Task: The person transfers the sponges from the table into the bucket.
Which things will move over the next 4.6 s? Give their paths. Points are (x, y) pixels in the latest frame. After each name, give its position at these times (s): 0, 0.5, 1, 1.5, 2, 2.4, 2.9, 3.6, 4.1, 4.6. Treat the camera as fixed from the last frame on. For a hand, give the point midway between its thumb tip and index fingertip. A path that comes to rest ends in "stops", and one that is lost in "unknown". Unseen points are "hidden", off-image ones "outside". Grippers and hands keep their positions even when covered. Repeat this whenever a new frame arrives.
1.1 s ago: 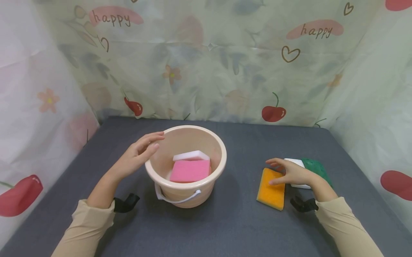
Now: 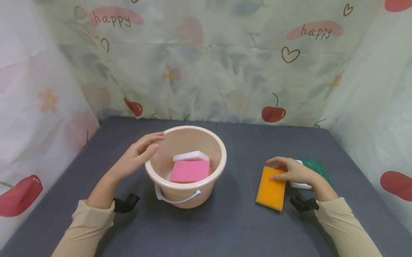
orange sponge: (272, 188) (272, 186) (265, 177) (262, 165) (259, 155) (258, 145) (257, 141) (251, 134) (240, 132) (229, 135)
right hand: (266, 169) (267, 164) (265, 156) (266, 147) (267, 140) (270, 136) (270, 133) (265, 125) (257, 122) (245, 125)

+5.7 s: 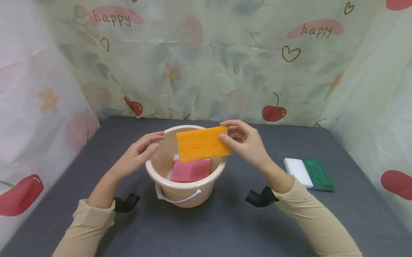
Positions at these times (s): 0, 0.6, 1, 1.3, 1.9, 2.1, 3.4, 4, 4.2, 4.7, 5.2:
orange sponge: (203, 144) (195, 151) (190, 155) (188, 159) (190, 168) stops
right hand: (220, 132) (212, 137) (207, 141) (204, 144) (208, 147) (216, 143) (282, 143) (286, 155) (287, 157) (286, 160) (286, 161)

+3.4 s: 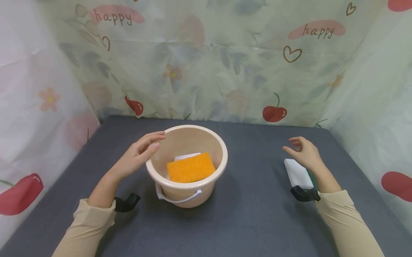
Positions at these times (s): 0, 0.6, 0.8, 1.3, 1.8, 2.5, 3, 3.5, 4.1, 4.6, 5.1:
white sponge: (299, 173) (299, 173) (299, 173) (299, 173) (299, 174) (293, 174) (292, 168) (286, 159) (281, 153) (276, 149) (270, 143)
right hand: (283, 143) (287, 156) (288, 158) (286, 160) (287, 161) (283, 161) (282, 157) (277, 148) (273, 142) (270, 139) (264, 135)

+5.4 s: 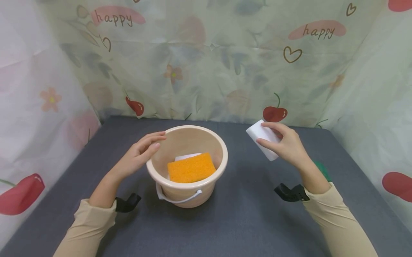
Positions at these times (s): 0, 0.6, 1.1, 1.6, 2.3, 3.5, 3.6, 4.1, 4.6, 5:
white sponge: (264, 140) (253, 136) (245, 133) (236, 132) (219, 135) (200, 139) (199, 139) (196, 142) (190, 141) (186, 152)
right hand: (258, 132) (248, 129) (239, 128) (230, 128) (212, 133) (193, 140) (192, 141) (188, 142) (185, 142) (192, 140)

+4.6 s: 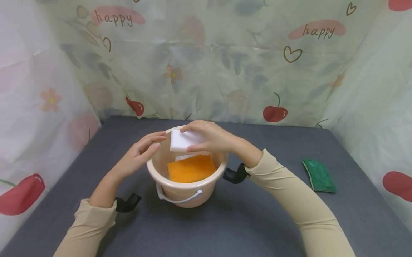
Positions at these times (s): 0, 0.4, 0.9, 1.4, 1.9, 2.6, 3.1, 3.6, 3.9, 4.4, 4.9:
white sponge: (191, 141) (186, 152) stops
green scouring sponge: (319, 176) (319, 176) (319, 176) (319, 176) (319, 176) (319, 176) (318, 176) (314, 172) (306, 166) (298, 159) (290, 154)
right hand: (185, 142) (193, 140) (221, 138) (250, 138) (278, 141) (304, 155) (309, 162) (304, 159) (296, 154) (288, 147) (280, 142)

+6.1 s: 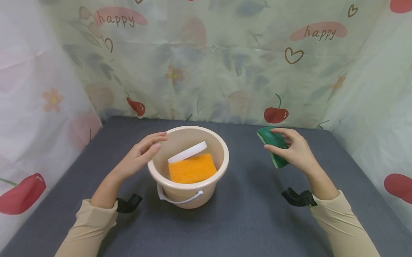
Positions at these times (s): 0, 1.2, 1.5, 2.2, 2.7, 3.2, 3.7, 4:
green scouring sponge: (274, 147) (251, 142) (242, 142) (226, 143) (213, 145) (202, 146) (195, 149) (192, 154)
right hand: (266, 137) (242, 135) (234, 136) (220, 138) (209, 142) (196, 145) (189, 150) (186, 156)

